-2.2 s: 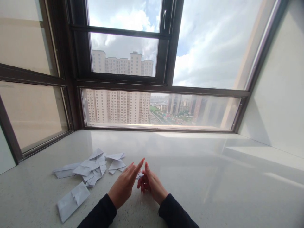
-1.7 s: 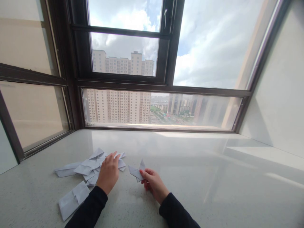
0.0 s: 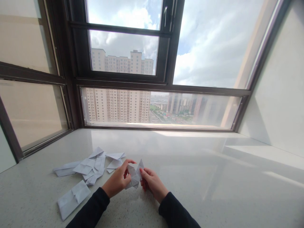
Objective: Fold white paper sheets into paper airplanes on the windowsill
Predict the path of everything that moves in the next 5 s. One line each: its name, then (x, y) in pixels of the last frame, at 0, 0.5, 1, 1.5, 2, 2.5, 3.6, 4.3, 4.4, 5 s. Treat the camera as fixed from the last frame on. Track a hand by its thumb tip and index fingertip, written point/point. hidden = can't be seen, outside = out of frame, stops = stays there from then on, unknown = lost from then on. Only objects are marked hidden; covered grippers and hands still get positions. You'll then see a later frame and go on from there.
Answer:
small folded paper boat: (133, 177) (133, 169) (131, 170) (132, 169) (133, 169) (131, 169) (134, 171) (134, 171) (134, 171) (139, 168)
left hand: (130, 176)/(135, 165) (132, 166)/(131, 155) (139, 179)/(145, 169) (138, 178)/(140, 159) (137, 175)/(137, 168) (134, 171)/(135, 165) (138, 170)/(136, 166) (138, 168)/(135, 167) (137, 168)/(135, 166) (111, 170)/(112, 163)
right hand: (140, 168)/(140, 177) (140, 168)/(140, 176) (139, 171)/(139, 178) (142, 168)/(140, 173) (141, 169)/(137, 172) (141, 170)/(137, 169) (139, 171)/(137, 173) (139, 171)/(138, 175) (139, 171)/(139, 175) (141, 168)/(144, 174)

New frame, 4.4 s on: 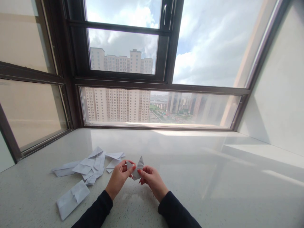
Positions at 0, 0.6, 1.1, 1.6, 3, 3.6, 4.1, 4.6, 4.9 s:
small folded paper boat: (136, 170) (138, 168) (139, 166) (141, 166) (140, 165) (139, 165) (140, 166) (133, 175) (133, 176)
small folded paper boat: (134, 170) (138, 168) (139, 166) (141, 166) (140, 165) (139, 165) (140, 166) (133, 175) (133, 176)
small folded paper boat: (93, 177) hidden hidden (109, 153) (139, 167) (138, 165) (139, 165) (133, 175) (133, 176)
left hand: (137, 167)/(135, 166) (111, 170)/(112, 163) (95, 174)/(101, 179) (107, 158)/(105, 158) (139, 174)/(142, 167) (140, 171)/(142, 168) (140, 171)/(140, 167) (133, 166)/(130, 159) (133, 169)/(132, 163)
right hand: (139, 170)/(139, 174) (140, 168)/(144, 174) (141, 167)/(144, 172) (142, 166)/(145, 171) (142, 166)/(144, 172) (141, 166)/(144, 172) (141, 167)/(144, 163) (134, 175)/(137, 179) (135, 181)/(135, 181)

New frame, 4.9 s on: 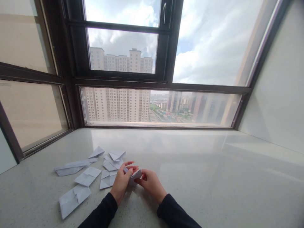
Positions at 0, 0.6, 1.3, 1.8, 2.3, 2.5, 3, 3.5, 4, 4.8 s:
small folded paper boat: (134, 175) (135, 175) (137, 173) (141, 168) stops
small folded paper boat: (134, 175) (135, 175) (137, 173) (141, 168) stops
small folded paper boat: (134, 175) (135, 175) (137, 173) (141, 168) stops
left hand: (134, 168)/(133, 163) (135, 168)/(132, 159) (135, 165)/(136, 161) (140, 171)/(142, 174) (140, 171)/(140, 175) (140, 170)/(140, 173) (140, 171)/(140, 173) (141, 171)/(141, 175) (140, 171)/(141, 177) (141, 171)/(143, 173)
right hand: (136, 180)/(136, 181) (135, 177)/(136, 181) (138, 172)/(138, 176) (141, 167)/(142, 171) (141, 168)/(141, 171) (142, 165)/(140, 169) (141, 167)/(140, 170) (140, 168)/(140, 171) (139, 169)/(140, 173) (141, 167)/(140, 170)

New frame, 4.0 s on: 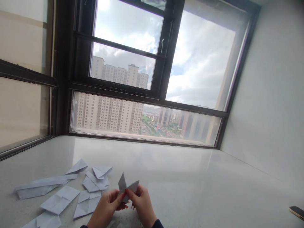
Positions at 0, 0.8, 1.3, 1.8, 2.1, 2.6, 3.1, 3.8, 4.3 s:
small folded paper boat: (127, 189) (128, 188) (156, 175) (161, 171) stops
small folded paper boat: (127, 189) (128, 188) (156, 175) (161, 171) stops
small folded paper boat: (127, 189) (128, 188) (156, 175) (161, 171) stops
long folded white paper: (95, 181) (95, 181) (95, 181) (95, 181) (95, 181) (95, 181) (94, 180) (93, 178) (100, 171)
left hand: (126, 193)/(127, 200) (128, 192)/(129, 195) (125, 189)/(126, 199) (127, 195)/(127, 208) (128, 197)/(128, 211) (128, 196)/(127, 210) (108, 186)/(107, 186) (97, 185)/(99, 175) (99, 177)/(102, 170)
right hand: (126, 190)/(127, 194) (128, 188)/(127, 191) (155, 175)/(158, 180) (162, 168)/(163, 165) (163, 170)/(164, 165) (160, 163)/(163, 156) (122, 192)/(124, 211) (113, 211)/(114, 227) (119, 203)/(118, 195)

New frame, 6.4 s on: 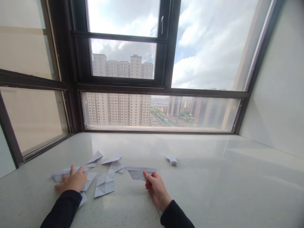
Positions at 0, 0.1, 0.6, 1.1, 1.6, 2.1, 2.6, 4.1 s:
long folded white paper: (61, 177) (62, 178) (62, 176) (85, 154) (130, 182) (132, 174) (135, 174) (136, 172)
long folded white paper: (80, 168) (80, 168) (81, 168) (91, 156) (99, 160) stops
square folded white paper: (87, 181) (87, 181) (81, 188) (73, 191) stops
left hand: (85, 172)/(85, 166) (81, 174)/(82, 170) (83, 171)/(78, 171) (77, 160)/(79, 146) (131, 179)/(133, 167) (135, 175)/(138, 171) (133, 174)/(136, 172) (133, 171)/(137, 170)
right hand: (144, 172)/(144, 174) (144, 172)/(144, 174) (144, 172)/(145, 174) (144, 169)/(144, 173) (142, 172)/(140, 169) (144, 169)/(142, 172) (142, 172)/(141, 176) (142, 171)/(143, 176)

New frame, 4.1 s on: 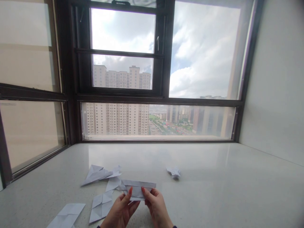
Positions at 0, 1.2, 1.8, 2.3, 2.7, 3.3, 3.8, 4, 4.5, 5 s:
long folded white paper: (139, 189) (135, 193) (138, 192) (138, 191) (139, 190) (144, 182) (141, 187) (139, 190) (138, 192) (137, 191)
long folded white paper: (137, 191) (133, 195) (138, 192) (138, 191) (139, 190) (144, 182) (141, 187) (139, 190) (138, 192) (137, 191)
long folded white paper: (97, 176) (97, 176) (97, 176) (99, 175) (98, 169) (134, 195) stops
left hand: (134, 190)/(138, 188) (132, 190)/(135, 187) (130, 185)/(133, 182) (93, 183)/(100, 175) (92, 178)/(96, 173) (137, 196)/(135, 197) (132, 196)/(135, 191) (135, 201)/(139, 192) (134, 196)/(137, 188) (134, 190)/(138, 189)
right hand: (144, 189)/(144, 194) (142, 190)/(148, 182) (141, 193)/(142, 195) (142, 191)/(143, 194) (143, 190)/(143, 193) (148, 185)/(147, 180) (145, 188)/(143, 186) (144, 190)/(142, 188) (143, 191)/(141, 190) (145, 188)/(149, 178)

